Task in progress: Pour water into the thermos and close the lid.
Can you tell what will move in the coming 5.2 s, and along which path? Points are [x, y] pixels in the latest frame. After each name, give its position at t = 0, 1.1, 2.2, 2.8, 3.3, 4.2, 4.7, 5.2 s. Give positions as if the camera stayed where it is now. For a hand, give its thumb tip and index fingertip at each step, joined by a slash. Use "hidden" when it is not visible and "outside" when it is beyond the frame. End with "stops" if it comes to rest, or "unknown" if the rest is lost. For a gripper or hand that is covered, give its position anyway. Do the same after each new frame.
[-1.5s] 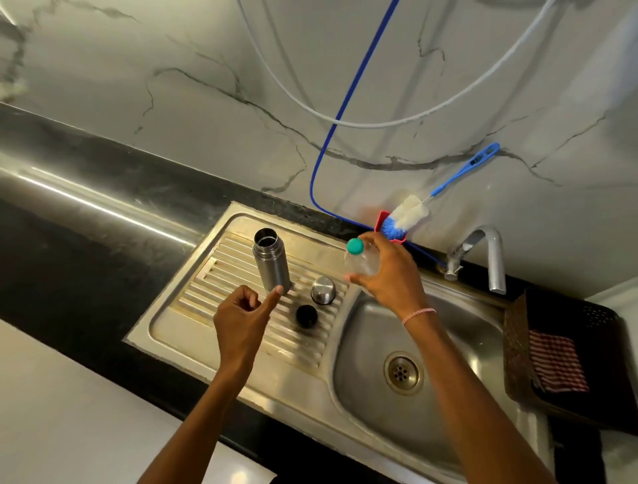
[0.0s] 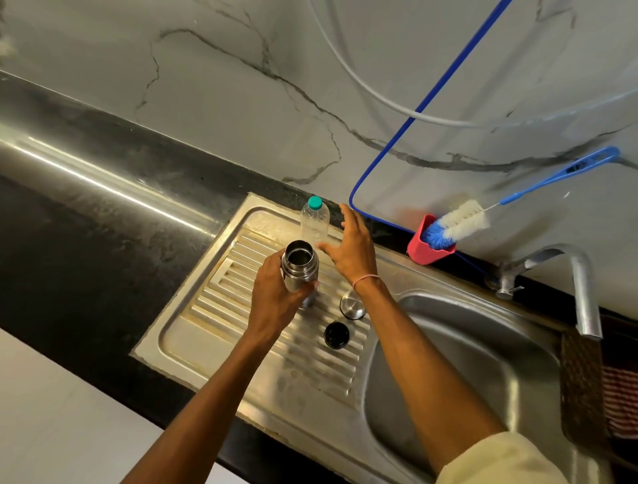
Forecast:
steel thermos body: [301, 279] [385, 344] [560, 470] outside [554, 481] outside outside [540, 479]
black thermos stopper: [337, 334] [483, 328] outside outside outside outside [626, 438] [607, 424]
left hand: [317, 283]/[291, 250] [411, 360]/[380, 309] [600, 483]/[571, 407] outside/[603, 431] outside/[569, 414] outside/[585, 435] outside/[578, 425] outside/[562, 408]
right hand: [316, 242]/[341, 206] [518, 342]/[487, 303] outside outside outside outside [587, 470]/[634, 405] [550, 424]/[570, 398]

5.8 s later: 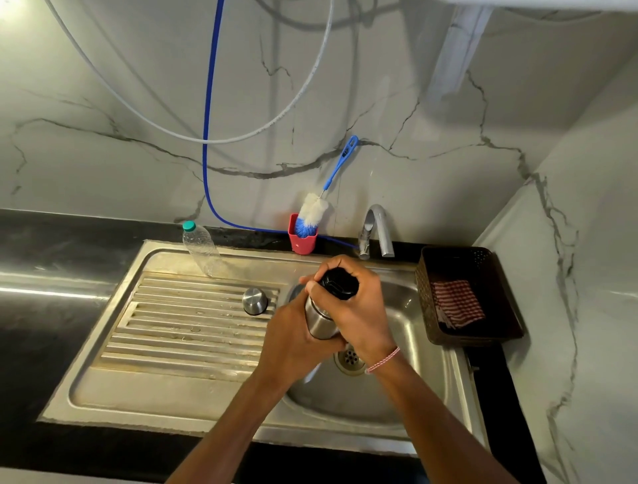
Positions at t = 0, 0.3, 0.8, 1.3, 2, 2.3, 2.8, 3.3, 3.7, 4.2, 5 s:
steel thermos body: [316, 332] [308, 335] [231, 357] [177, 360] [263, 350] [307, 358] [332, 362] [332, 371] [317, 369] [308, 366] [284, 372]
black thermos stopper: [338, 284] [325, 287] [234, 295] [181, 304] hidden hidden hidden hidden hidden hidden hidden
steel thermos cup lid: [255, 300] [255, 300] [255, 300] [242, 301] [267, 278] [322, 295] [359, 298] [360, 300] [347, 297] [334, 295] [324, 318]
left hand: [350, 336]/[333, 296] [338, 335]/[316, 295] [258, 337]/[232, 313] [204, 338]/[183, 318] [294, 335]/[274, 312] [341, 339]/[318, 305] [369, 336]/[343, 312] [368, 346]/[347, 319] [363, 338]/[333, 305] [345, 336]/[323, 311] [330, 355]/[311, 324]
right hand: [309, 285]/[318, 279] [295, 283]/[305, 281] [269, 288]/[275, 294] [247, 308]/[242, 293] [274, 285]/[275, 254] [319, 298]/[318, 262] [342, 298]/[342, 257] [346, 301]/[337, 261] [316, 294]/[335, 255] [307, 293]/[338, 267] [303, 300]/[314, 302]

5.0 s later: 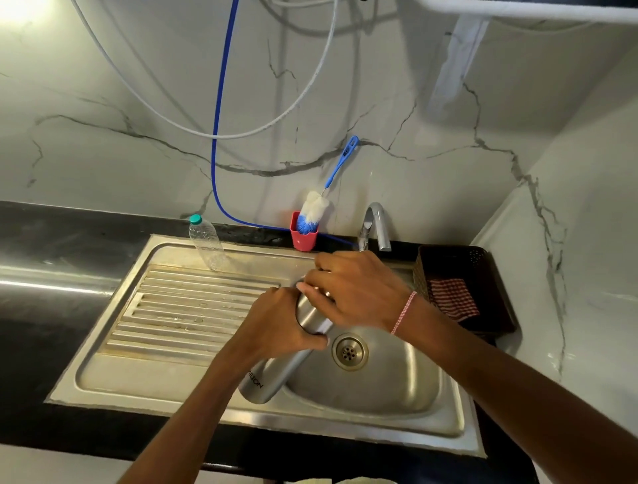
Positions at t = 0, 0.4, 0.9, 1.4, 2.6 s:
steel thermos body: [284, 351] [280, 338] [290, 352] [294, 348] [252, 242]
steel thermos cup lid: [322, 292] [340, 296] [325, 278] [326, 279] [260, 215]
left hand: [327, 337]/[311, 308] [334, 331]/[314, 293] [329, 337]/[319, 310] [330, 331]/[315, 312] [269, 265]/[257, 249]
right hand: [303, 281]/[314, 286] [321, 278]/[338, 301] [314, 285]/[311, 251] [309, 270]/[331, 270] [239, 223]/[264, 210]

